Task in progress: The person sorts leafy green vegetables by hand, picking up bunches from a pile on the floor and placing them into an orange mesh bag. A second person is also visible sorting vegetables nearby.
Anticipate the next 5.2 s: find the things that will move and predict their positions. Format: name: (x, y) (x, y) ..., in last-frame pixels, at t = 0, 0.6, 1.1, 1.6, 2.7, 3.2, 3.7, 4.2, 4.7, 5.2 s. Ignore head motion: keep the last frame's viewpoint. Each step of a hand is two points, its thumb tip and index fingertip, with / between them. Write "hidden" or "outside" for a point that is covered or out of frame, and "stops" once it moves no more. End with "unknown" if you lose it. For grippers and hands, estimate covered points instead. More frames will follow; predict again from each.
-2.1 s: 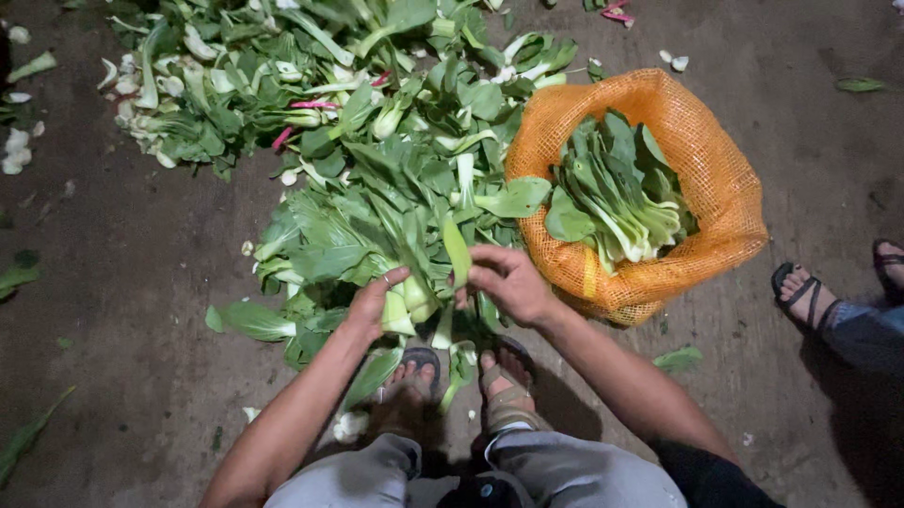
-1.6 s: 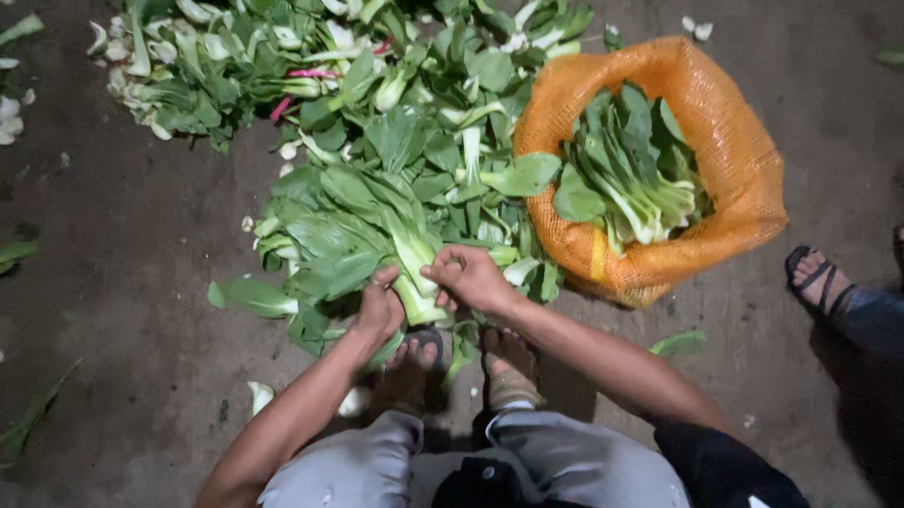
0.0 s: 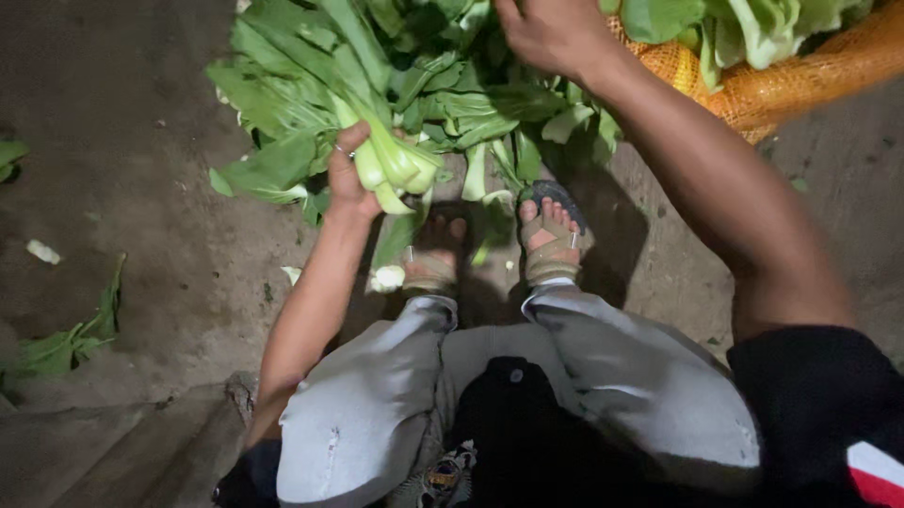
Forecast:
large bok choy bunch: (342, 113) (368, 100) outside outside outside outside outside stops
bunch of bok choy stalks: hidden hidden hidden hidden hidden hidden hidden (455, 77) (428, 73) (460, 80)
left hand: (361, 123)/(387, 121) (399, 116)/(417, 111) (414, 11)/(435, 16) outside (611, 56)/(626, 11) (486, 96)/(487, 90) (459, 120)/(483, 76) (431, 85)/(425, 16) (418, 93)/(424, 40) (473, 83)/(491, 74)

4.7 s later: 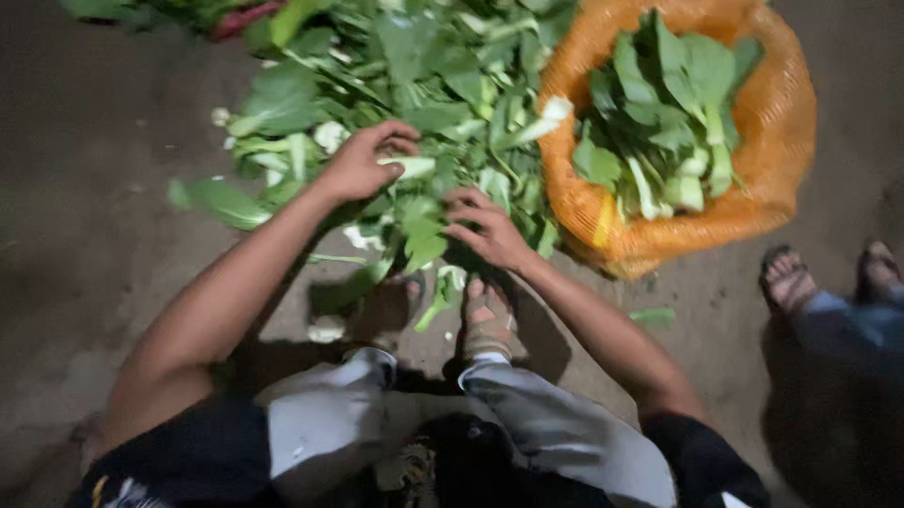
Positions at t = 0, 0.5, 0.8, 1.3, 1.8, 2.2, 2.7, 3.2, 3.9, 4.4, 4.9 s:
bunch of bok choy stalks: (412, 162) (437, 175) (384, 104) (446, 110) (353, 153) (385, 164) (380, 150) (407, 156) (381, 115) (372, 130) (402, 135)
handful of bok choy leaves: hidden hidden hidden hidden hidden hidden (547, 33) (508, 94) hidden hidden hidden
left hand: (400, 175)/(416, 138) (448, 180)/(461, 178) (391, 95)/(413, 108) (458, 109)/(479, 117) (362, 122)/(371, 122) (403, 155)/(413, 160) (396, 137)/(411, 120) (420, 142)/(425, 136) (406, 151)/(397, 132) (381, 118)/(398, 147) (413, 145)/(424, 155)
right hand: (448, 229)/(450, 215) (494, 155)/(490, 136) (531, 138)/(530, 118) (481, 166)/(470, 137) (505, 167)/(507, 149) (470, 142)/(443, 47) (517, 71)/(520, 54) (512, 125)/(517, 108) (505, 137)/(528, 104) (470, 140)/(483, 130) (416, 195)/(420, 174)

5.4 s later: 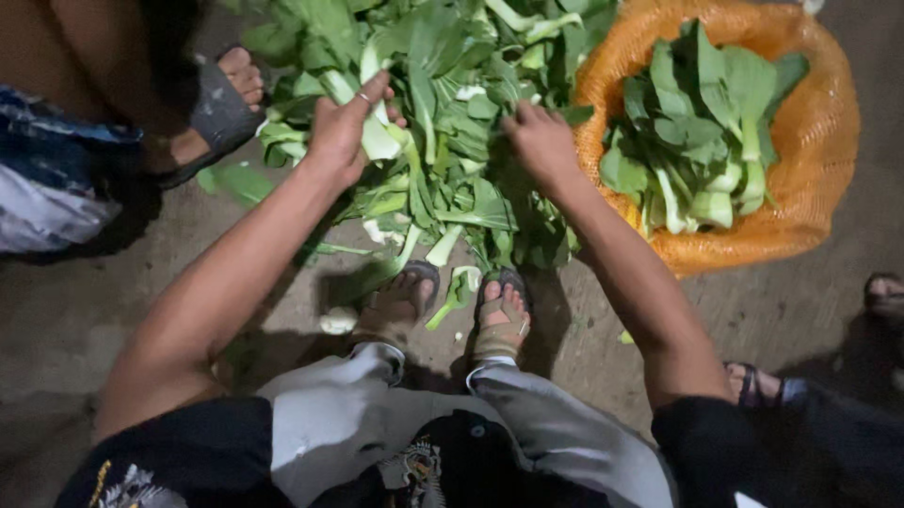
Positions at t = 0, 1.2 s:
bunch of bok choy stalks: (353, 85) (402, 129)
left hand: (382, 83)/(389, 92) (412, 122)/(426, 118)
right hand: (510, 137)/(501, 117) (469, 235)/(469, 216)

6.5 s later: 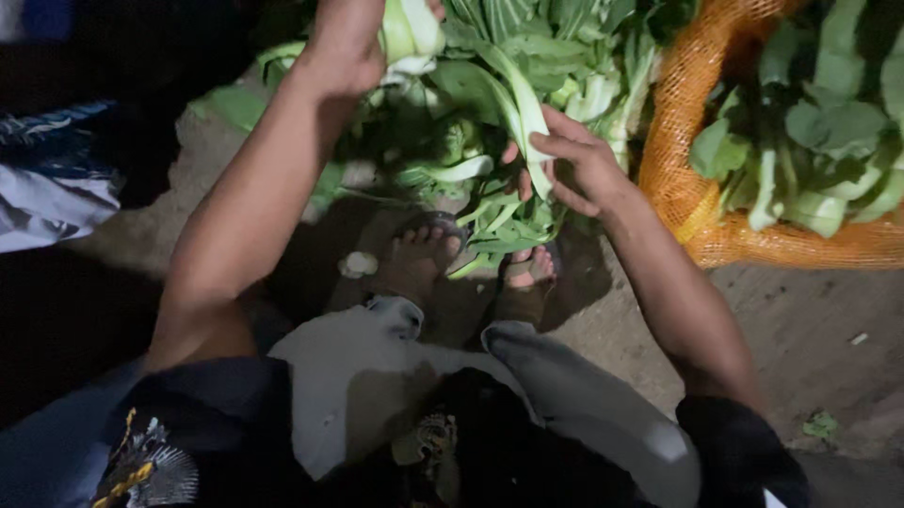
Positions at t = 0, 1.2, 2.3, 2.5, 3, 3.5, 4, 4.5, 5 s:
bunch of bok choy stalks: (407, 21) (439, 35) outside (387, 11) (398, 28) (479, 40) (466, 47) (416, 11) outside
left hand: outside (434, 46)/(480, 66) (396, 17)/(399, 8) (406, 31)/(411, 24) (421, 45)/(434, 50) (469, 124)/(510, 71) (481, 95)/(478, 73) (443, 47)/(458, 50) (400, 14)/(410, 14)
right hand: (532, 136)/(511, 109) outside (574, 119)/(594, 83) (582, 127)/(605, 63) (658, 98)/(686, 46) (518, 136)/(513, 118) (484, 201)/(494, 150) unknown

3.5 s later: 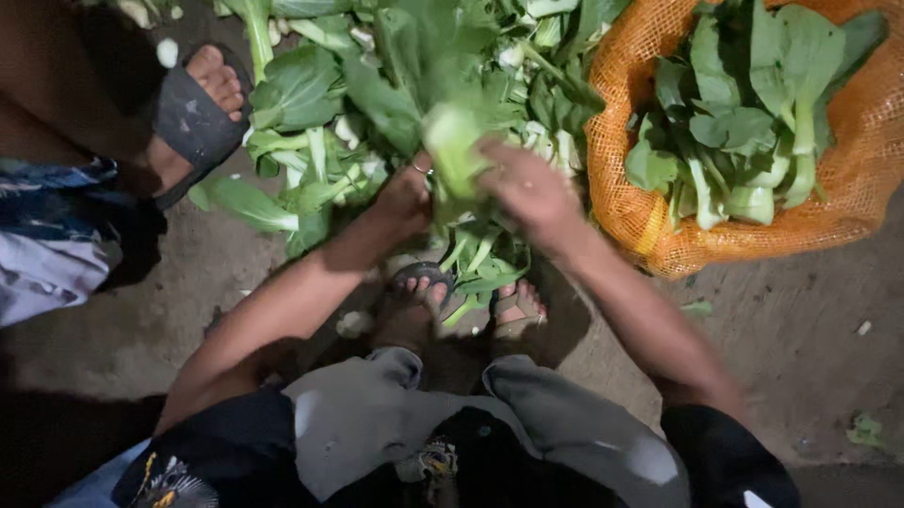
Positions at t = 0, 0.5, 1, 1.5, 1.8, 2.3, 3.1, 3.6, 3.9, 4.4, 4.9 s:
bunch of bok choy stalks: (431, 113) (424, 121) (379, 101) (347, 86) (339, 111) (380, 122) (431, 138) (370, 134) (366, 125) (410, 121) (453, 166)
left hand: (435, 180)/(464, 135) (443, 157)/(438, 141) (406, 124)/(419, 126) (366, 105)/(375, 104) (367, 126)/(380, 125) (392, 118)/(432, 117) (458, 159)/(466, 147) (369, 109)/(377, 104) (387, 130)/(397, 123) (410, 161)/(462, 128) (458, 212)/(467, 195)
right hand: (475, 181)/(469, 168) (460, 244)/(461, 199) unknown

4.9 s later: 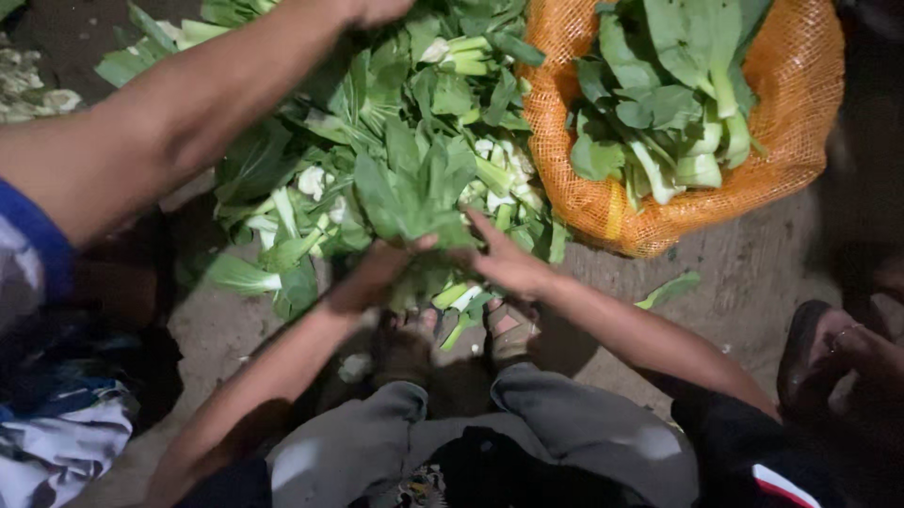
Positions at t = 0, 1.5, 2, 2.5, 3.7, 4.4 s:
bunch of bok choy stalks: (417, 198) (471, 103) outside hidden hidden hidden
heap of loose bok choy leaves: hidden outside outside (332, 88) hidden hidden
clump of bok choy trimmings: hidden outside outside outside outside (400, 143)
left hand: (430, 239)/(436, 221) (318, 64)/(309, 59) (195, 31)/(117, 37) (362, 148)/(326, 106) (98, 37)/outside (386, 225)/(373, 176)
right hand: (451, 257)/(466, 208) (503, 132)/(494, 84) outside (420, 124)/(379, 90) outside (457, 189)/(450, 158)

